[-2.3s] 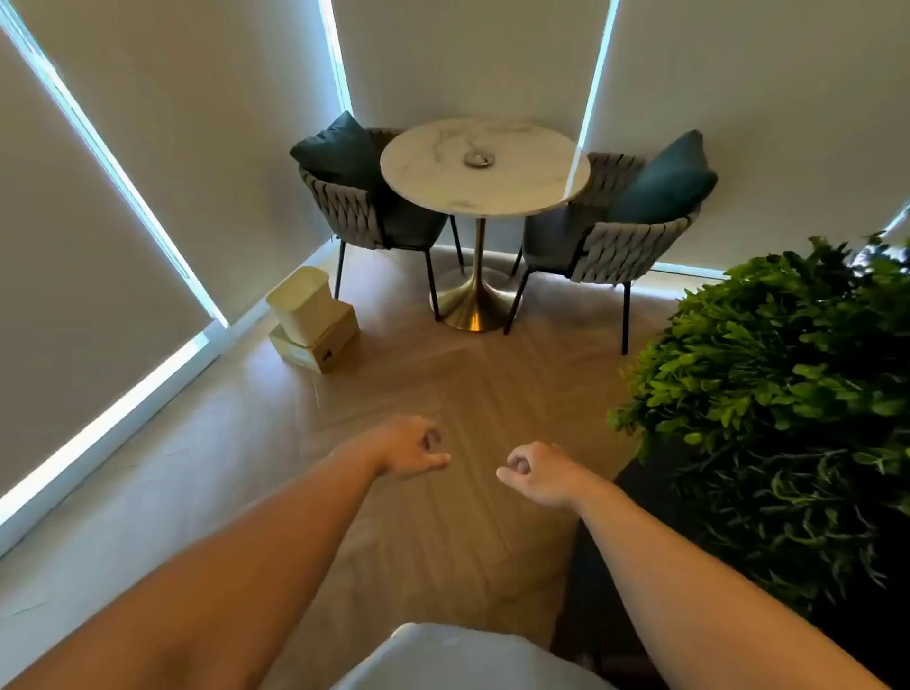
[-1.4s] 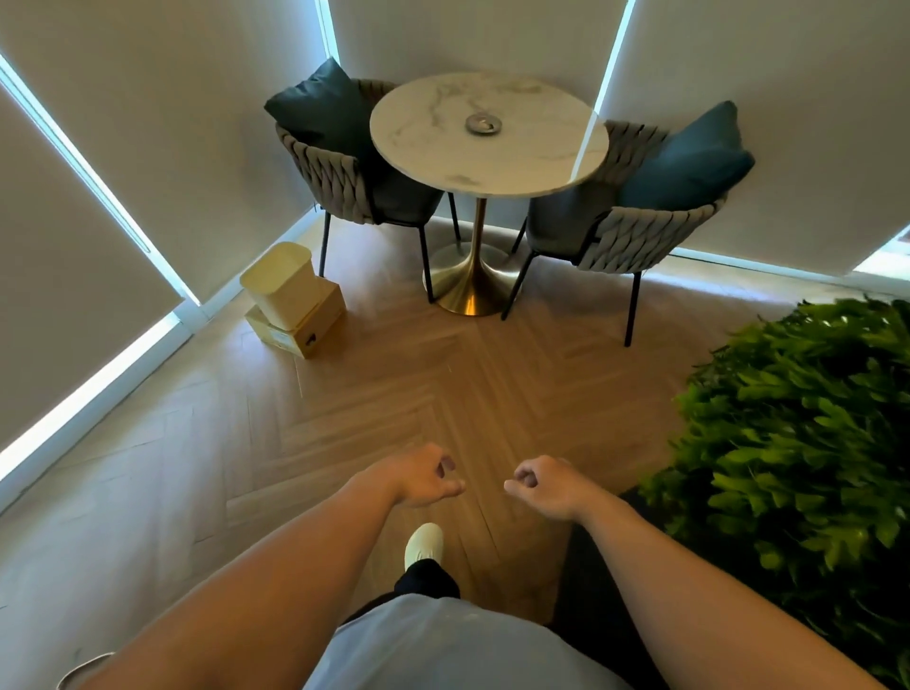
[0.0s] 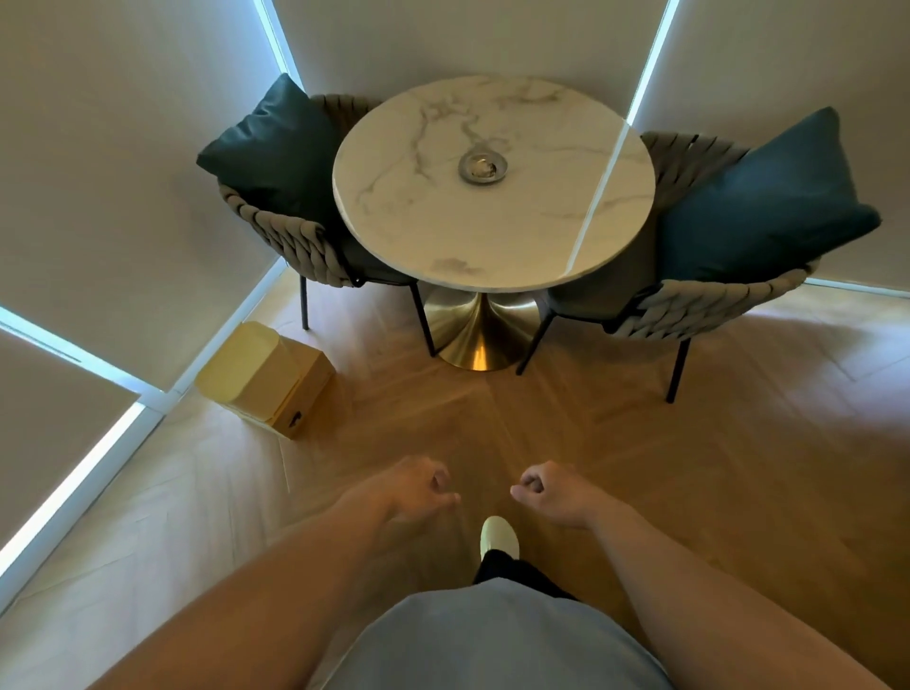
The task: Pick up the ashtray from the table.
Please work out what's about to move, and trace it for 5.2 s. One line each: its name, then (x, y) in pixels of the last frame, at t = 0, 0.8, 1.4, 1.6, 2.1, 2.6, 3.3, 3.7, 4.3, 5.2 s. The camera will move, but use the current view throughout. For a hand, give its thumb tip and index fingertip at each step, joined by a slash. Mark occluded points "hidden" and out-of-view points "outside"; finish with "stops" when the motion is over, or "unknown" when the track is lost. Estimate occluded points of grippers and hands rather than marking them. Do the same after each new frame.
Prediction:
round metal ashtray: (483, 166) (483, 166) (483, 166) (483, 166) (483, 166) (483, 166) (483, 166) (483, 167) (481, 168) (478, 194)
left hand: (460, 495)/(450, 487) (459, 335)/(452, 334) (437, 256)/(432, 260) (442, 240)/(437, 245) (465, 188)/(456, 195) (467, 169)/(457, 158) (471, 183)/(464, 158) (471, 181)/(468, 156) (468, 182)/(465, 158) (463, 209)/(463, 181)
right hand: (509, 486)/(520, 479) (503, 333)/(512, 339) (480, 254)/(492, 265) (485, 234)/(497, 245) (504, 191)/(513, 200) (506, 171)/(516, 163) (497, 175)/(501, 153) (495, 177)/(498, 156) (492, 181)/(497, 158) (489, 209)/(495, 181)

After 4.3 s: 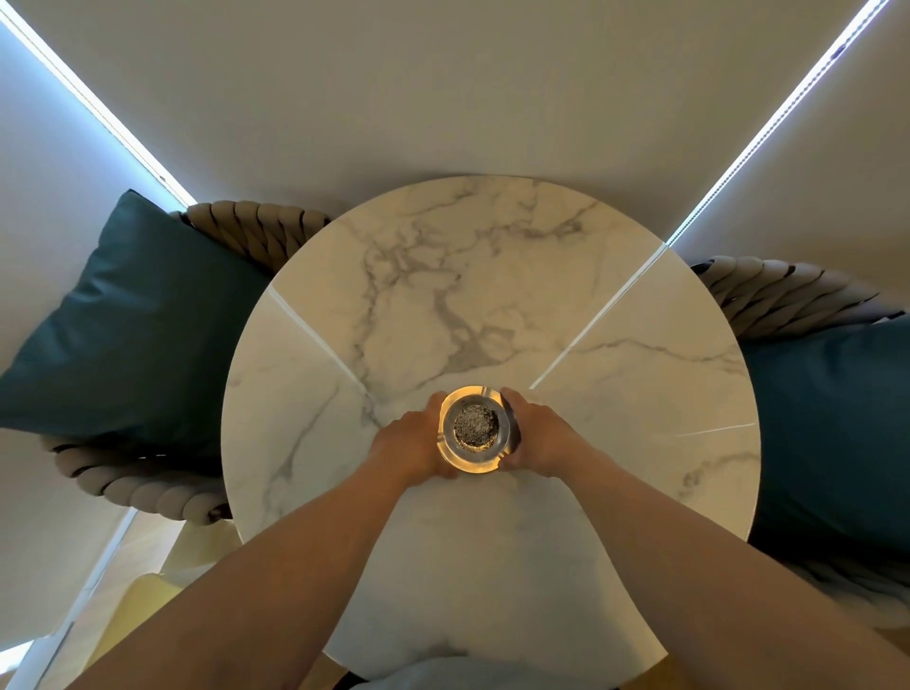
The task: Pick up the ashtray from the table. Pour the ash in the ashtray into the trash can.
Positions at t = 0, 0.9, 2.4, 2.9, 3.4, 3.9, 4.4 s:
round metal ashtray: (475, 428) (478, 525) outside outside outside outside outside
left hand: (456, 473)/(446, 406) (454, 584)/(448, 494) outside outside outside outside outside
right hand: (498, 469)/(500, 397) (501, 574)/(504, 479) outside outside outside outside outside

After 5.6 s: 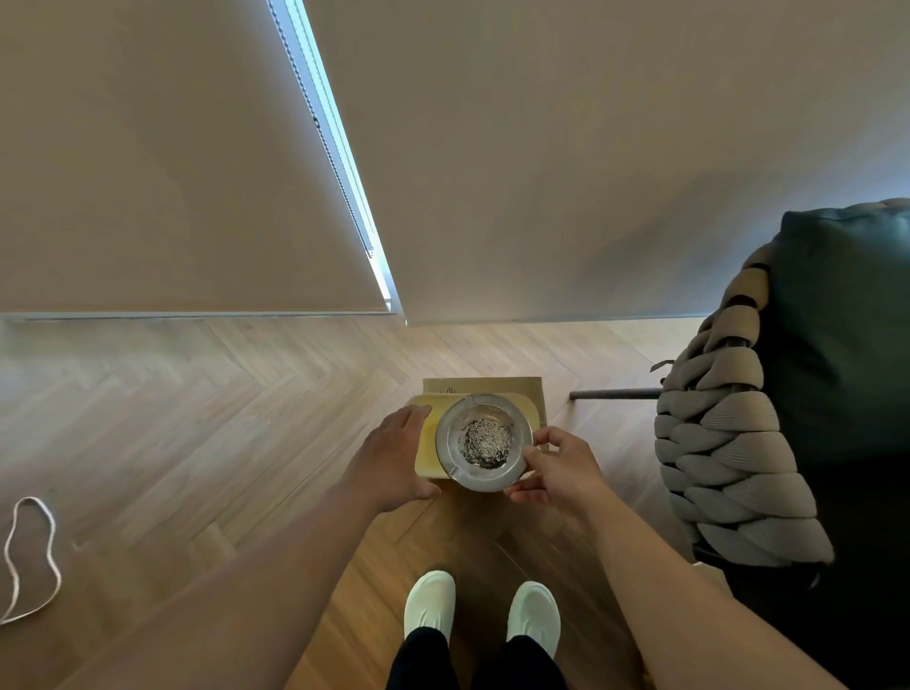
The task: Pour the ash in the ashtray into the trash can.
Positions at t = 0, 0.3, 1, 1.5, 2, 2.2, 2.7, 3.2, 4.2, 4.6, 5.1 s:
round metal ashtray: (483, 442) (479, 435) (474, 429) (475, 427) (472, 421) (475, 431) (480, 430) (483, 432) (492, 423) (489, 425) (483, 432)
left hand: (445, 494)/(429, 404) (443, 483)/(426, 401) (454, 481)/(440, 394) (452, 477)/(435, 393) (450, 476)/(434, 391) (452, 476)/(435, 391) (451, 475)/(435, 392) (451, 476)/(435, 392) (455, 463)/(439, 393) (462, 464)/(449, 399) (468, 470)/(457, 404)
right hand: (522, 447)/(518, 444) (511, 440)/(508, 439) (503, 434)/(500, 433) (502, 429)/(501, 430) (500, 435)/(498, 435) (508, 456)/(502, 438) (515, 457)/(509, 438) (514, 462)/(510, 441) (514, 439)/(514, 436) (512, 440)/(514, 435) (506, 446)/(508, 440)

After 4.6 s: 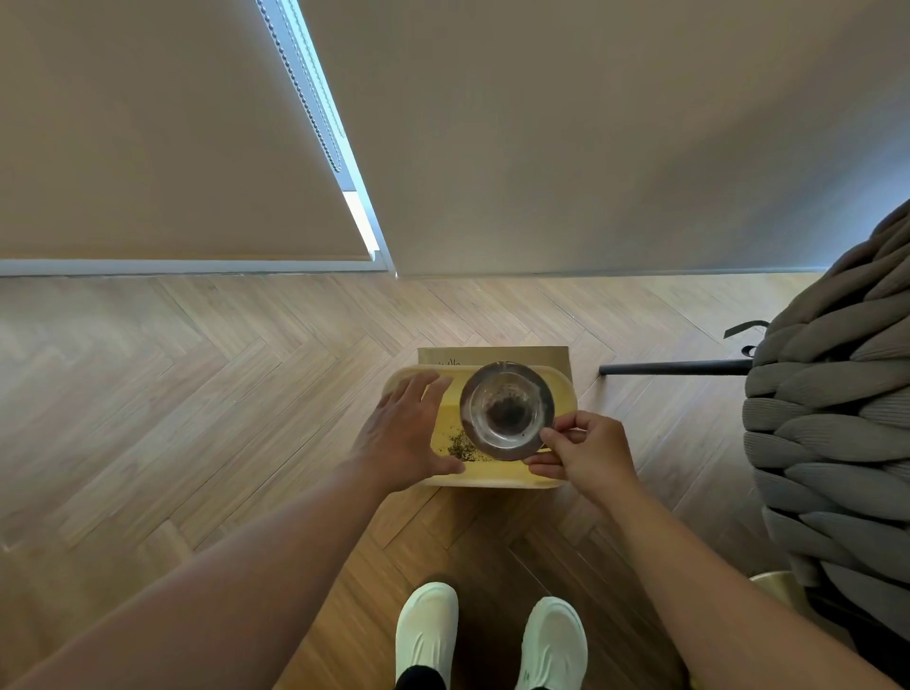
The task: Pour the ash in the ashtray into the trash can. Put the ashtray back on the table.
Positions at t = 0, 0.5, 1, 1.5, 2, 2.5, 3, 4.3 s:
round metal ashtray: (506, 411) (497, 421) (496, 426) (494, 432) (487, 432) (490, 431) (495, 439) hidden
left hand: (468, 467)/(449, 374) (476, 475)/(460, 382) (477, 477)/(460, 391) (476, 482)/(462, 398) (460, 478)/(451, 393) (472, 481)/(453, 388) (456, 533)/(439, 386) unknown
right hand: (539, 433)/(543, 425) (532, 441)/(534, 433) (530, 446)/(533, 427) (526, 467)/(523, 402) (514, 469)/(514, 391) (521, 469)/(517, 388) (545, 503)/(536, 378) unknown

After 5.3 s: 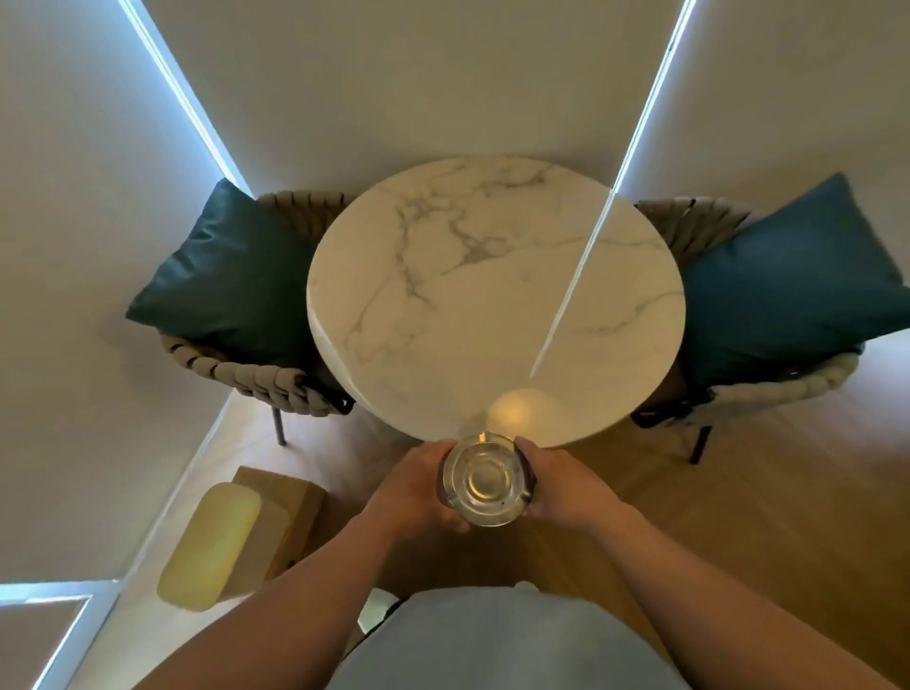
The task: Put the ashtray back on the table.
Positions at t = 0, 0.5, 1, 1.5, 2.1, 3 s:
round metal ashtray: (486, 479) (520, 455) (496, 359) (492, 297) (491, 281) (489, 279)
left hand: (474, 534)/(472, 451) (513, 501)/(503, 433) (479, 389)/(474, 340) (477, 319)/(471, 288) (475, 298)/(470, 268) (469, 301)/(459, 269)
right hand: (511, 511)/(510, 446) (548, 490)/(542, 423) (517, 387)/(522, 336) (510, 322)/(515, 283) (507, 303)/(514, 274) (508, 301)/(518, 263)

